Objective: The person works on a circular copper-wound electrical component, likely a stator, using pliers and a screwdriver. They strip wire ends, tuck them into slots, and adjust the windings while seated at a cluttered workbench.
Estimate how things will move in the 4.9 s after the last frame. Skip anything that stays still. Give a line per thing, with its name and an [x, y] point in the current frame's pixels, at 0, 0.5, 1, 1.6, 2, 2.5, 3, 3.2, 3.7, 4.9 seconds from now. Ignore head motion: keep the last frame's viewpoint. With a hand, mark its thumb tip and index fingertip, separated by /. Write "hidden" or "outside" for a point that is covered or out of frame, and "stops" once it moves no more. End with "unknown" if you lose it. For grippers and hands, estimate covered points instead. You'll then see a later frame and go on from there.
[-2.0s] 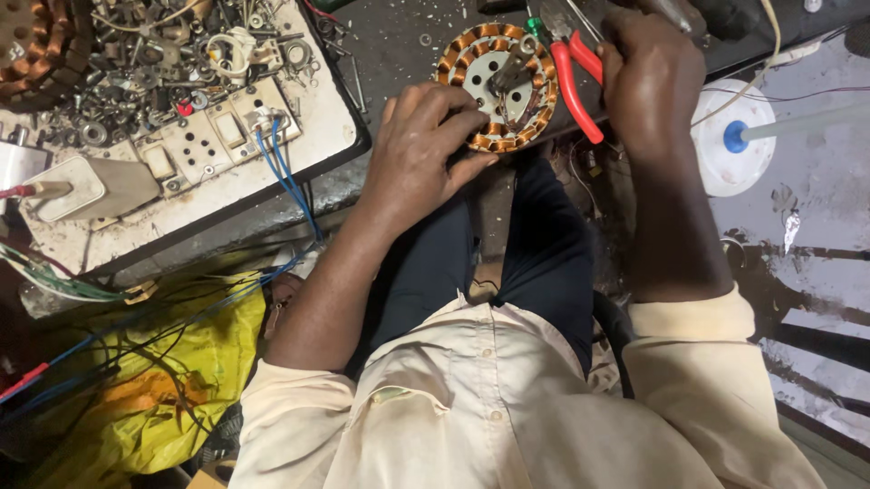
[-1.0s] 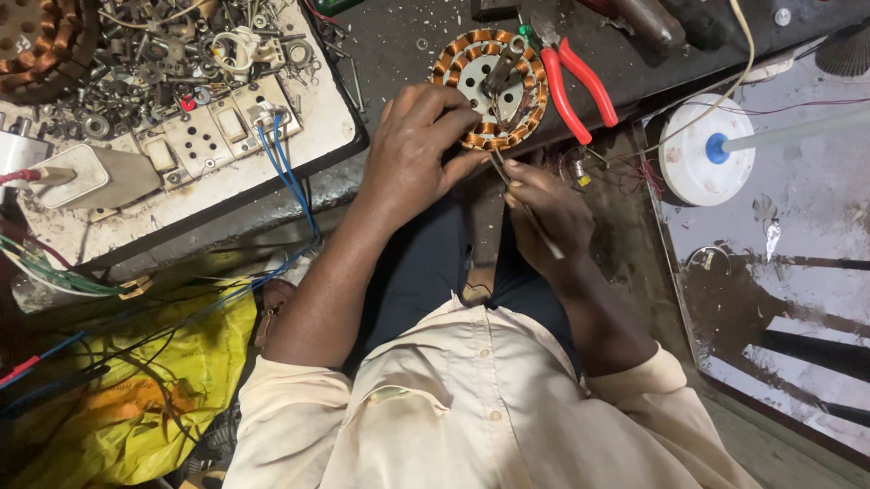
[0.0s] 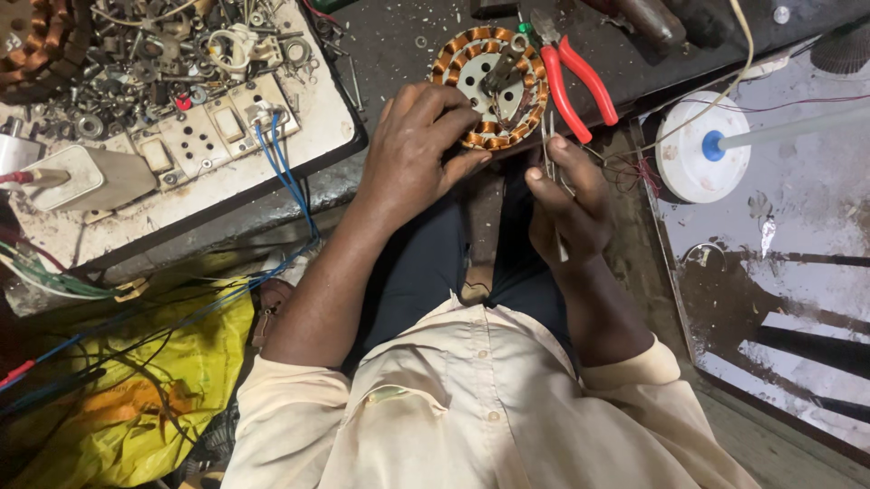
metal tweezers: [555, 194] [533, 211] [525, 219] [512, 207] [504, 192] [561, 190] [542, 217] [539, 220] [539, 221] [528, 219]
left hand: [487, 164]/[472, 117] [490, 161]/[491, 133] [478, 139]/[471, 133] [474, 149]/[469, 138] [477, 154]/[471, 142] [453, 130]/[468, 112] [481, 155]/[474, 146] [478, 160]/[468, 153] [478, 166]/[456, 162] [475, 137]/[465, 129]
right hand: [537, 177]/[528, 178] [527, 205]/[518, 201] [520, 213]/[511, 207] [508, 198]/[498, 193] [491, 184]/[483, 180] [536, 194]/[529, 199] [523, 216]/[517, 217] [521, 218]/[515, 218] [526, 222]/[515, 222] [515, 218]/[506, 221]

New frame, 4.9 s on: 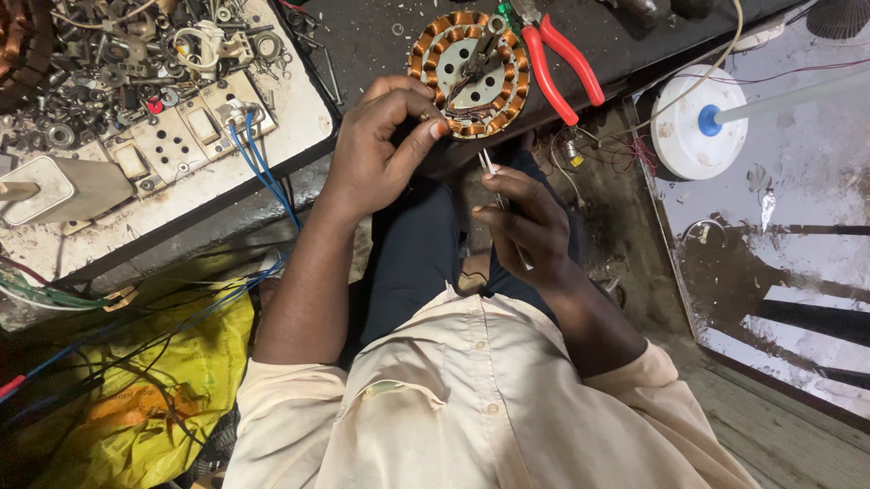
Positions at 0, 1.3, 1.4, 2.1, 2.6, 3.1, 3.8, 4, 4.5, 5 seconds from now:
metal tweezers: [504, 206] [480, 178] [480, 181] [547, 187] [524, 198] [554, 181] [510, 160] [503, 160] hidden hidden
short piece of binding string: hidden [450, 142] [445, 153] [432, 146] hidden hidden hidden [470, 147] [469, 162] [507, 150]
left hand: [442, 127]/[432, 119] [444, 146]/[437, 131] [438, 130]/[434, 119] [457, 154]/[446, 114] [452, 142]/[451, 129] [452, 139]/[447, 130] [461, 165]/[462, 149] [463, 167]/[464, 151] [462, 165]/[457, 126] [455, 154]/[452, 138]
right hand: [492, 207]/[481, 211] [461, 182]/[456, 182] [460, 179]/[454, 181] [526, 183]/[516, 190] [507, 193]/[497, 198] [541, 169]/[536, 143] [479, 155]/[483, 116] [479, 154]/[476, 125] [466, 151]/[470, 135] [485, 146]/[476, 131]

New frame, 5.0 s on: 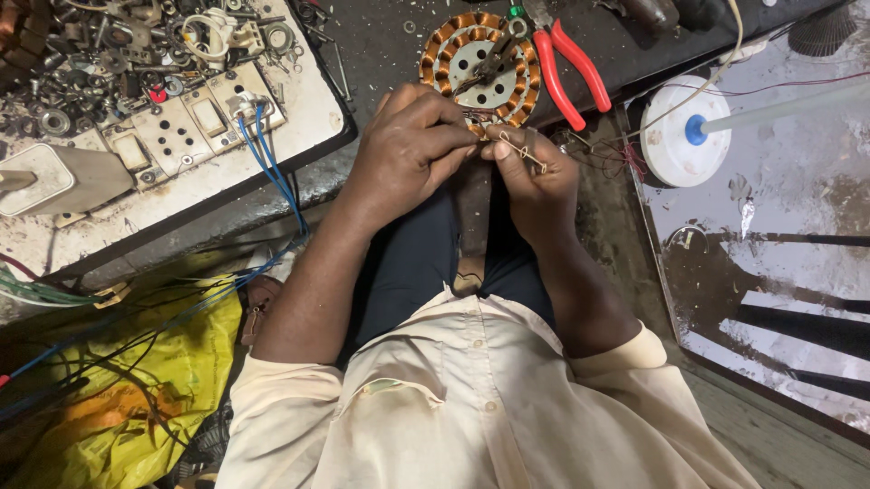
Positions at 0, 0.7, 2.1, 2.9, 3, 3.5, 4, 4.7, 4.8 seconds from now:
metal tweezers: hidden [584, 165] [519, 232] [522, 233] [522, 228] [545, 173] [533, 159] [524, 126] [532, 112]
short piece of binding string: [522, 152] [579, 165] hidden hidden hidden hidden hidden hidden hidden
left hand: [471, 154]/[470, 138] [454, 131]/[449, 111] [465, 123]/[466, 102] [421, 87]/[411, 40] [412, 86]/[393, 32] [405, 91]/[371, 31] [429, 101]/[424, 48] [427, 99]/[422, 48] [434, 104]/[433, 58]
right hand: [500, 147]/[492, 132] [546, 159]/[540, 142] [504, 244]/[503, 217] [504, 236]/[505, 222] [502, 228]/[505, 214] [508, 166]/[521, 148] [497, 153]/[509, 135] [496, 118]/[498, 108] [501, 114]/[502, 109]

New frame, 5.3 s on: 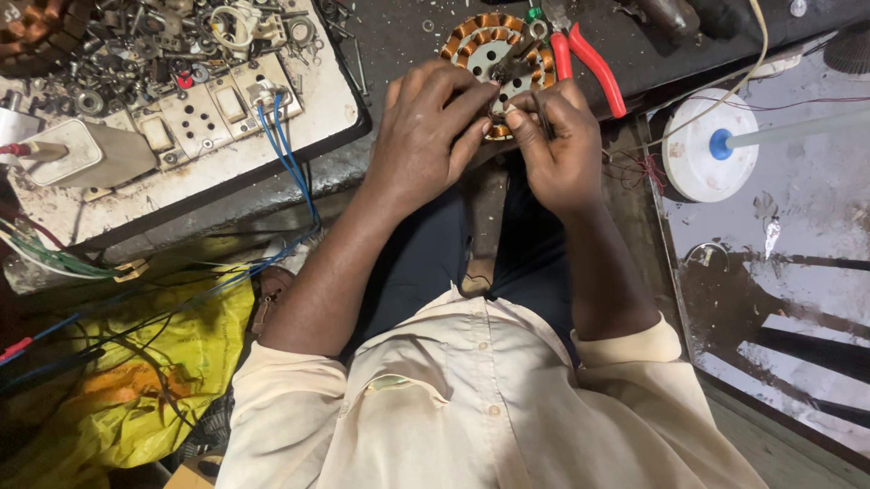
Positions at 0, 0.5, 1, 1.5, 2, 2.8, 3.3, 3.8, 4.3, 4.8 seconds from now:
copper-wound stator with shaft: [498, 75] [503, 74] [500, 74] [506, 84] [501, 72] [499, 60] [486, 61] [507, 67] [493, 40] [492, 32]
metal tweezers: [542, 115] [630, 110] [584, 2] stops
left hand: [487, 129]/[492, 86] [490, 122]/[485, 74] [485, 125]/[465, 56] [496, 161]/[459, 30] [462, 91]/[449, 56] [447, 79]/[438, 43] [426, 78]/[419, 16] [452, 95]/[428, 40] [446, 85]/[413, 19] [449, 88]/[409, 25]
right hand: [513, 114]/[514, 108] [594, 111]/[611, 88] [580, 57]/[607, 12] [522, 147]/[566, 84] [553, 38]/[572, 26] [556, 84]/[566, 44] [528, 106]/[560, 45] [575, 71]/[595, 26] outside outside

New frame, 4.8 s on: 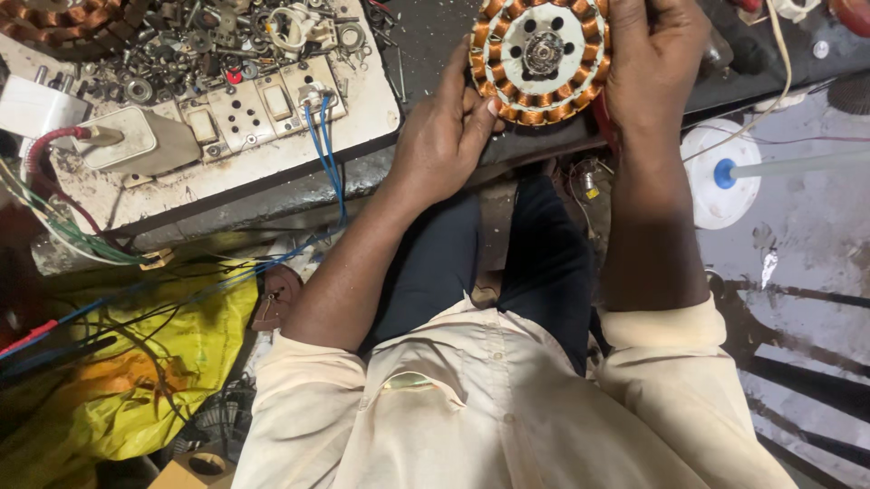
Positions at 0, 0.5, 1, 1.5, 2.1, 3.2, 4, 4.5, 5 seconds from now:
copper-wound stator with shaft: [540, 54] [557, 61] [570, 80] [575, 83] [575, 85] [565, 81] [562, 75] [521, 98] [576, 83]
left hand: [493, 103]/[462, 40] [506, 120]/[484, 53] [515, 135]/[500, 65] [518, 140]/[504, 67] [518, 141]/[504, 68] [503, 115]/[497, 59] [511, 116]/[491, 51] [513, 116]/[492, 53] [525, 118]/[507, 76]
right hand: outside outside/[619, 9] [658, 34]/[634, 30] [661, 42]/[637, 36] [658, 48]/[635, 42] [644, 54]/[625, 42] [647, 2]/outside outside outside

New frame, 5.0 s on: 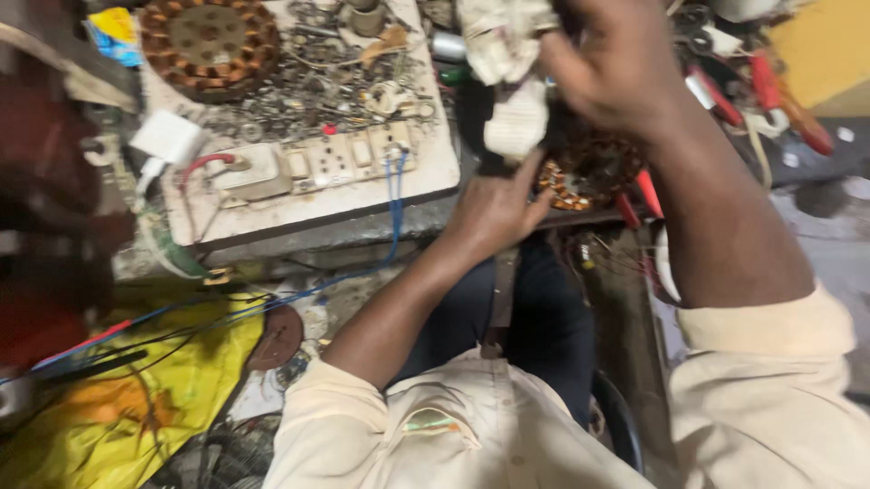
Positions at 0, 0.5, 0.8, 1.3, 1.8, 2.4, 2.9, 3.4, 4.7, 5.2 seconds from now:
copper-wound stator with shaft: [590, 171] [599, 171] [607, 175] [605, 183] [613, 182] [616, 173] [619, 175] [612, 182] [607, 177] [619, 184]
white cloth rag: [508, 61] [692, 265] [589, 208] [694, 245] [610, 291] [771, 217] hidden hidden hidden hidden
left hand: [547, 194]/[534, 161] [551, 196]/[544, 148] [552, 209]/[550, 156] [556, 209]/[555, 155] [558, 210]/[560, 155] [563, 203]/[565, 146] [564, 205]/[569, 149] [563, 210]/[566, 157] [558, 208]/[557, 155] [566, 213]/[568, 158]
right hand: [568, 47]/[558, 19] [742, 239]/[775, 220] [595, 229]/[605, 216] [693, 240]/[730, 219] [608, 279]/[612, 250] [794, 229]/[859, 226] unknown

